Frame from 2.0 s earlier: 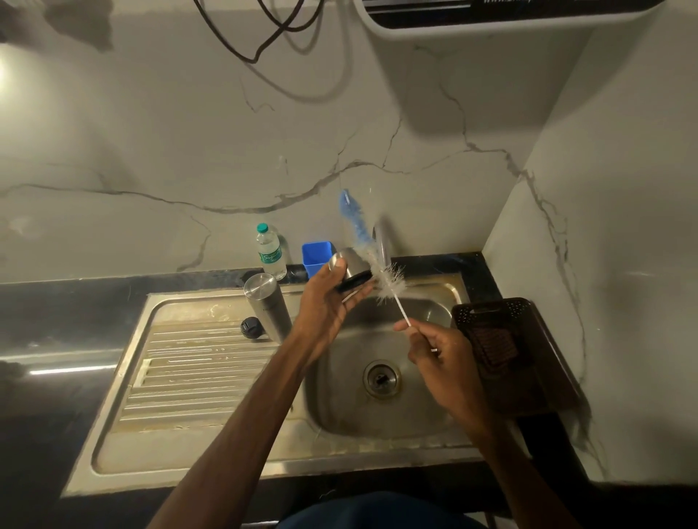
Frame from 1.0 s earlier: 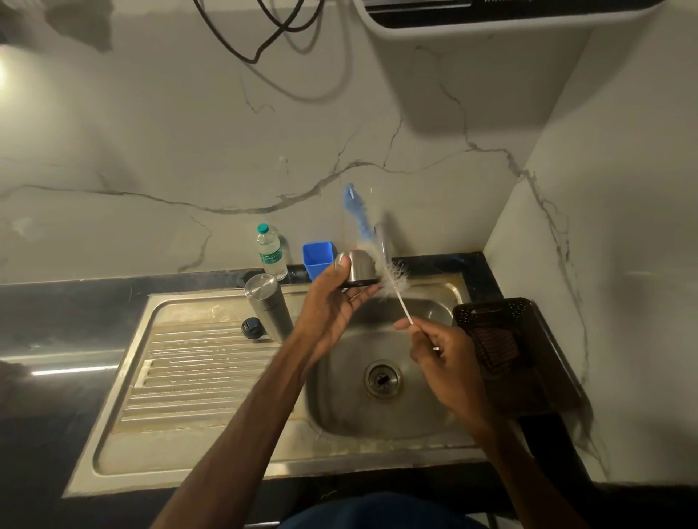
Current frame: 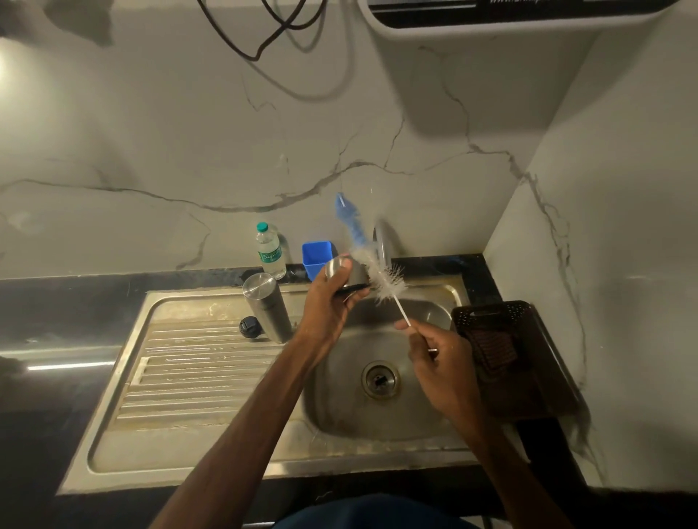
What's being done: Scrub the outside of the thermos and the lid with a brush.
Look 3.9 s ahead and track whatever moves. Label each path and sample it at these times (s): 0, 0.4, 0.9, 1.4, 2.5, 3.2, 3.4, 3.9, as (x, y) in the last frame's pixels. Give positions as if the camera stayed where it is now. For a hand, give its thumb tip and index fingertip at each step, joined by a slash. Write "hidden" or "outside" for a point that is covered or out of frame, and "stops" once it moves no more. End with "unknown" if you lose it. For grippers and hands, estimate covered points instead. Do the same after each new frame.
steel thermos lid: (349, 274) (350, 274) (366, 296) (365, 291) (377, 297) (360, 276) (358, 273) (306, 265)
blue and white bottle brush: (402, 312) (420, 330) (410, 313) (412, 308) (416, 308) (418, 316) (403, 303) (370, 307)
left hand: (348, 264)/(355, 260) (345, 268)/(351, 260) (374, 295)/(369, 275) (371, 294)/(365, 274) (379, 312)/(377, 275) (360, 281)/(362, 260) (363, 279)/(353, 259) (317, 271)/(308, 255)
right hand: (414, 332)/(398, 322) (430, 350)/(414, 340) (423, 321)/(408, 341) (422, 319)/(411, 333) (424, 318)/(413, 336) (426, 323)/(413, 348) (413, 312)/(397, 332) (381, 314)/(368, 332)

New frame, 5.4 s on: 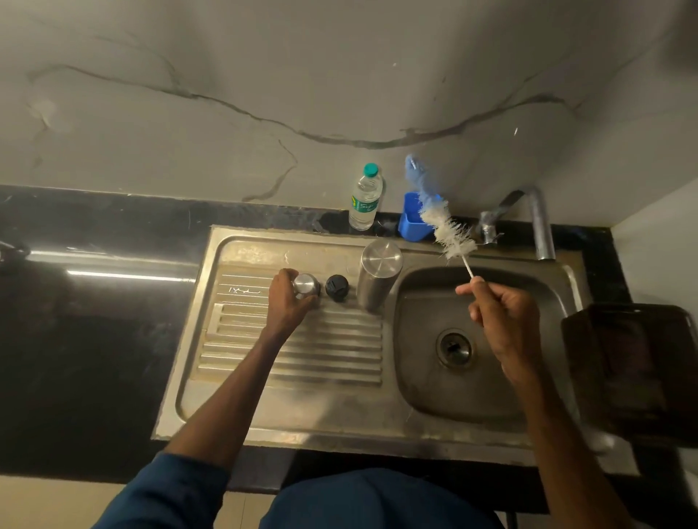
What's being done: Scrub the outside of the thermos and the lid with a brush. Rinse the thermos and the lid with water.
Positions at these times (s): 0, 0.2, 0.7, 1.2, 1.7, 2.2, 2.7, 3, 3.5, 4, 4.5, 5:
blue and white bottle brush: (469, 269) (485, 246) (502, 196) (476, 185) (490, 199) (498, 206) (508, 206) stops
steel thermos body: (376, 277) (376, 277) (376, 277) (376, 277) (376, 277) (379, 268) (434, 304) (494, 339) (513, 351) (491, 325) (470, 315) (473, 317)
left hand: (319, 301)/(297, 283) (320, 302)/(296, 276) (302, 304)/(291, 264) (356, 299)/(343, 242) (399, 294)/(369, 233) (399, 289)/(378, 241) (448, 325)/(420, 274) (514, 381)/(488, 321) (502, 413)/(473, 366) (467, 298)/(463, 283) (502, 232)/(496, 227) (483, 232)/(479, 238)
right hand: (477, 278)/(459, 291) (492, 252)/(492, 261) (507, 194)/(524, 181) (479, 179)/(474, 167) (488, 193)/(480, 187) (466, 204)/(471, 184) (471, 293)/(442, 318) (524, 312)/(501, 324) (550, 319)/(540, 311) (494, 305)/(517, 281) (464, 297)/(485, 276) (465, 300)/(489, 278)

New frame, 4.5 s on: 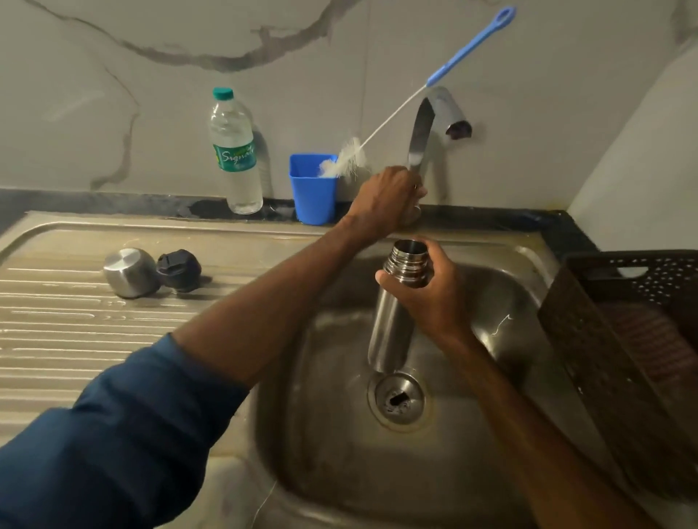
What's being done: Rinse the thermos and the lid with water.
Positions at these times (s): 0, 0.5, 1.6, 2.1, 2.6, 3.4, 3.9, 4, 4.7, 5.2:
steel thermos body: (396, 310) (404, 315) (402, 312) (399, 306) (399, 314) (399, 320) (398, 303) (396, 316) (403, 331) (404, 327)
chrome tap handle: (412, 197) (407, 204) stops
left hand: (421, 188)/(414, 187) (397, 190)/(395, 204) (377, 272)/(379, 283) (370, 266)/(385, 289) (390, 193)/(398, 201) (368, 229)/(376, 241) (359, 268)/(373, 262) (360, 274)/(373, 267) (367, 281)/(380, 271) (374, 287)/(385, 278)
right hand: (380, 276)/(406, 244) (383, 284)/(413, 248) (386, 277)/(417, 246) (420, 263)/(408, 278) (411, 265)/(403, 274) (386, 275)/(407, 256) (386, 261)/(415, 240) (384, 265)/(415, 245) (390, 270)/(419, 251) (382, 273)/(413, 252)

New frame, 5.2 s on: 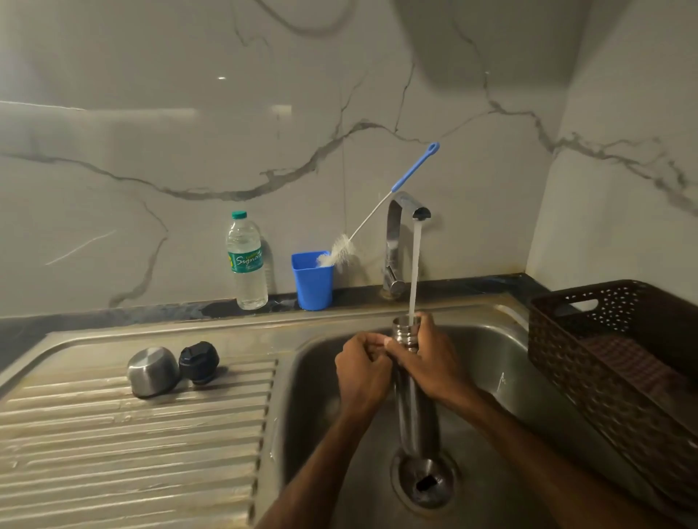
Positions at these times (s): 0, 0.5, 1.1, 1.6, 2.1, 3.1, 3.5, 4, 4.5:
steel thermos body: (414, 390) (415, 397) (420, 332) (402, 381) (408, 373) (416, 372) (425, 337) (435, 345) (391, 328)
left hand: (380, 353)/(389, 343) (404, 343)/(415, 376) (389, 333)/(410, 358) (384, 348)/(386, 368) (382, 358)/(388, 362) (397, 346)/(396, 384) (379, 322)/(406, 361) (406, 338)/(418, 361) (331, 296)/(339, 314)
right hand: (385, 339)/(407, 318) (423, 321)/(433, 330) (426, 331)/(413, 343) (400, 325)/(421, 312) (385, 341)/(411, 307) (435, 320)/(449, 330) (429, 330)/(416, 346) (471, 292)/(475, 303) (435, 308)/(431, 325)

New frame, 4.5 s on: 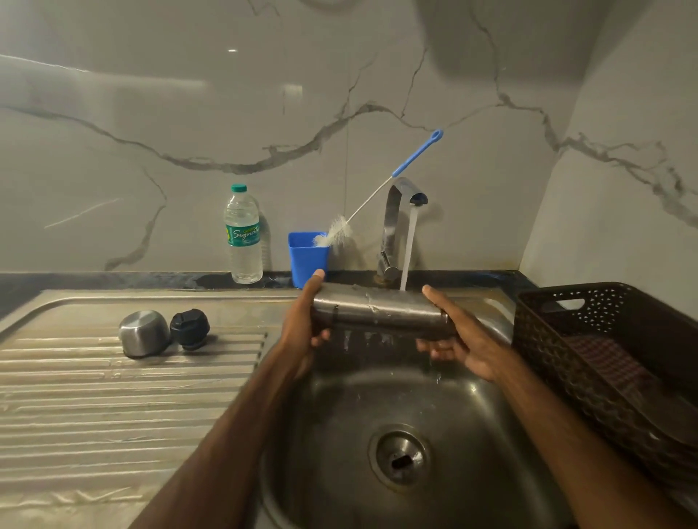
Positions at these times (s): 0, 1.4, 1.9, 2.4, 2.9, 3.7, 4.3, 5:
steel thermos body: (381, 311) (400, 362) (417, 373) (397, 358) (374, 343) (379, 343) (402, 353) (398, 354)
left hand: (324, 274)/(331, 294) (386, 307)/(400, 316) (408, 314)/(419, 319) (383, 302)/(399, 308) (349, 297)/(370, 308) (367, 293)/(383, 306) (402, 301)/(415, 319) (403, 301)/(416, 324)
right hand: (425, 294)/(420, 311) (388, 310)/(402, 292) (423, 290)/(422, 286) (384, 300)/(391, 270) (366, 320)/(379, 285) (376, 308)/(385, 289) (408, 286)/(414, 261) (402, 289)/(416, 264)

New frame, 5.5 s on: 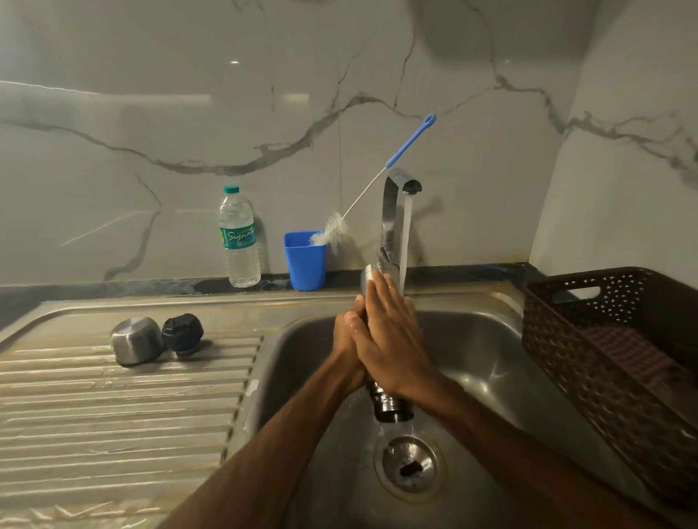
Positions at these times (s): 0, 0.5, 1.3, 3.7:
left hand: (371, 310)/(390, 308) (372, 286)/(393, 298) (383, 284)/(398, 304) unknown
right hand: (354, 309)/(366, 271) (362, 294)/(386, 271) (382, 305)/(393, 280) (400, 285)/(408, 267)

